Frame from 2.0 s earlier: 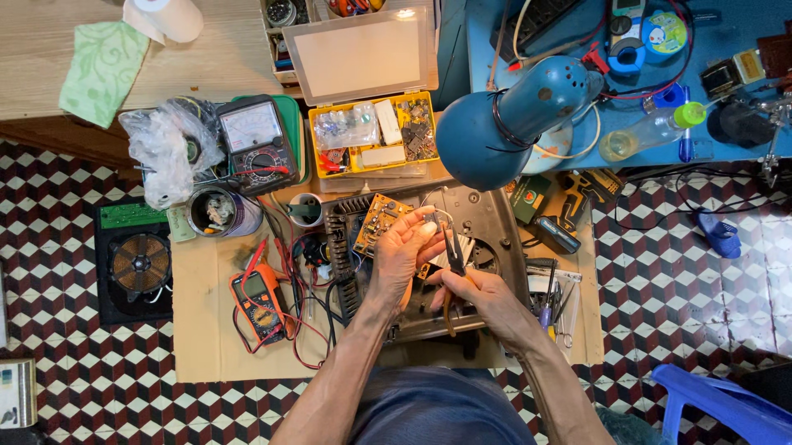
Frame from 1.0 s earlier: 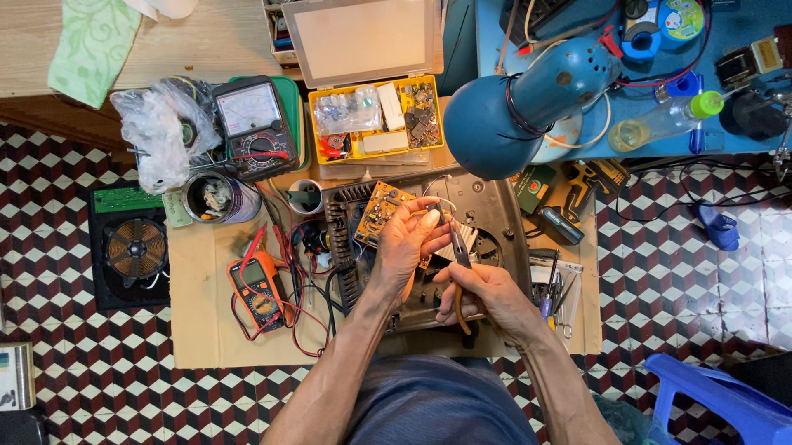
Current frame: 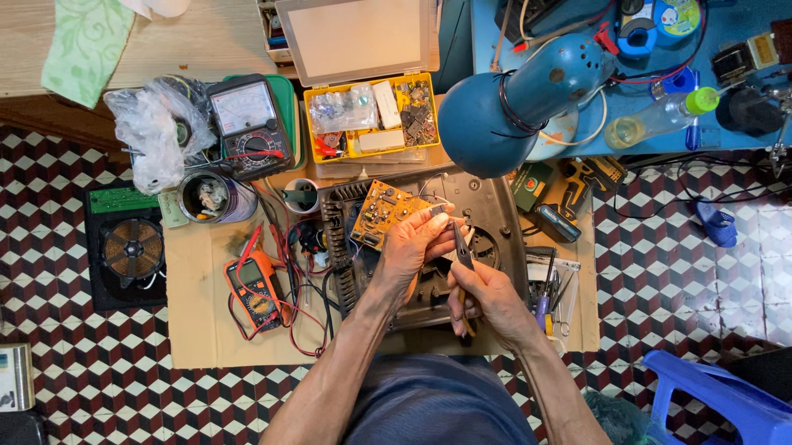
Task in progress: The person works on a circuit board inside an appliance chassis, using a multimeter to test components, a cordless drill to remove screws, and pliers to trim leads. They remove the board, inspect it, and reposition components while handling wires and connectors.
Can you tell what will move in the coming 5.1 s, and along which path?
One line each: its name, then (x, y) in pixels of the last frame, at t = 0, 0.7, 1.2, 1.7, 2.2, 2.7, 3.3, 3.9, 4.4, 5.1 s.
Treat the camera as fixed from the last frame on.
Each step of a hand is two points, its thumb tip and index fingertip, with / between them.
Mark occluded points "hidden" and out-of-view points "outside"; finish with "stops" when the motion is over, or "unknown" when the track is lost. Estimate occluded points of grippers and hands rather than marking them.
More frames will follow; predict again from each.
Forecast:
orange-handled needle-nose pliers: (465, 260) (465, 257) (463, 260) (462, 261) (463, 261) (546, 293) stops
small black electronic component: (441, 213) (444, 216) (441, 217) (440, 221) (439, 222) (402, 230) (424, 276) (433, 279) hidden hidden
orange circuit board with heatsink: (390, 215) (390, 215) (390, 215) (390, 215) (390, 215) (390, 215) (390, 215) (390, 215) (390, 229) (388, 231)
left hand: (439, 216)/(451, 209) (442, 220)/(456, 216) (439, 222)/(451, 214) (441, 225)/(448, 213) (439, 229)/(445, 217) (396, 229)/(408, 220) (421, 281)/(423, 263) (442, 291)/(417, 256) (403, 267)/(400, 255) (409, 256)/(413, 250)
right hand: (459, 265)/(452, 284) (461, 260)/(445, 274) (462, 264)/(446, 280) (459, 266)/(445, 284) (459, 265)/(445, 285) (550, 299)/(533, 311) (491, 289)/(484, 285) (444, 279)/(447, 269) (428, 255)/(434, 235) (427, 258)/(431, 232)

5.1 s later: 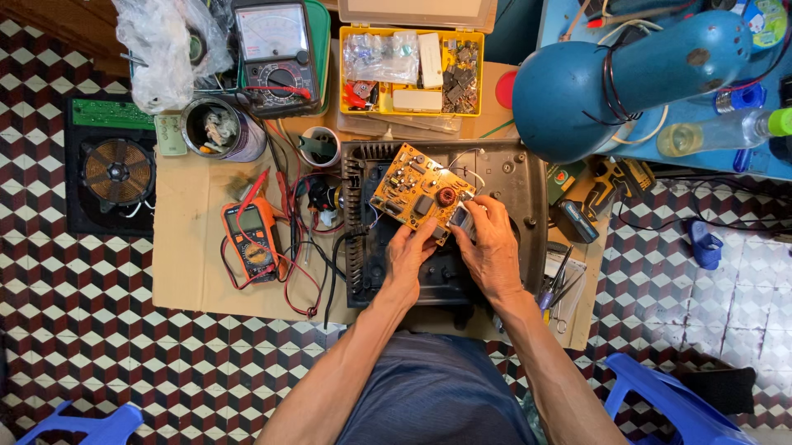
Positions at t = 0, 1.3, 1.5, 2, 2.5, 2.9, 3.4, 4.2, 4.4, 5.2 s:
orange circuit board with heatsink: (422, 194) (440, 195) (442, 195) (441, 194) (434, 191) stops
left hand: (429, 224)/(432, 219) (463, 240)/(446, 229) (464, 242)/(446, 231) (460, 238)/(444, 223) (454, 235)/(441, 220) (454, 235)/(441, 218) (453, 234)/(441, 215) (444, 226)/(443, 211) stops
right hand: (454, 230)/(466, 203) (471, 236)/(478, 211) (471, 236)/(479, 212) (471, 234)/(478, 212) (466, 232)/(476, 210) stops

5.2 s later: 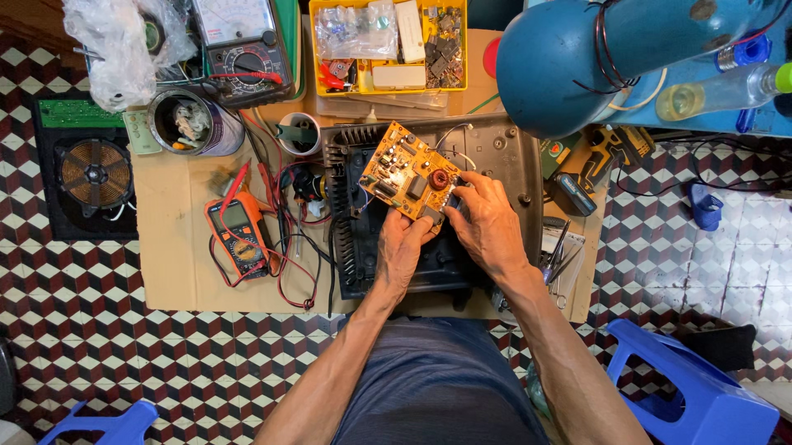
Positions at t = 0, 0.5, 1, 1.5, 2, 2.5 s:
orange circuit board with heatsink: (411, 176) (411, 176) (413, 178) (418, 185) stops
left hand: (425, 218)/(422, 201) (429, 222)/(423, 206) (430, 225)/(422, 205) (438, 233)/(424, 211) (444, 239)/(431, 220) (441, 235)/(428, 213)
right hand: (449, 213)/(455, 193) (449, 215)/(453, 194) (448, 217)/(453, 195) (452, 224)/(457, 201) (457, 229)/(461, 203) (456, 231)/(461, 205)

